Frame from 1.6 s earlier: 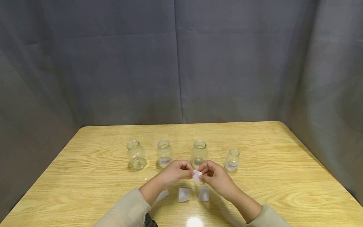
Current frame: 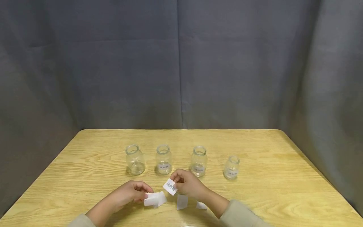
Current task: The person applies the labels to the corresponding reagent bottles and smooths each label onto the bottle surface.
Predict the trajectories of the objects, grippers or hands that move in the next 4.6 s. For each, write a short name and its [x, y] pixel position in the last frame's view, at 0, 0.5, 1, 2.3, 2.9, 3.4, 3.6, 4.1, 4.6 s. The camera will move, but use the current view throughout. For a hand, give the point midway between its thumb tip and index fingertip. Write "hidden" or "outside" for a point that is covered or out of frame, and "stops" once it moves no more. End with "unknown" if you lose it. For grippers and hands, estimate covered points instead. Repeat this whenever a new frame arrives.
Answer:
white printed label: [171, 187] [161, 186] [149, 184] [136, 172] [134, 169] [134, 168] [133, 168] [130, 169] hidden
white label backing paper: [151, 199] [137, 204] stops
left hand: [154, 189] [140, 192] [144, 180] [135, 169] [133, 166] [133, 165] [132, 163] [131, 161] unknown
right hand: [174, 180] [163, 180] [152, 178] [143, 168] [142, 164] [141, 163] [141, 160] [139, 159] unknown

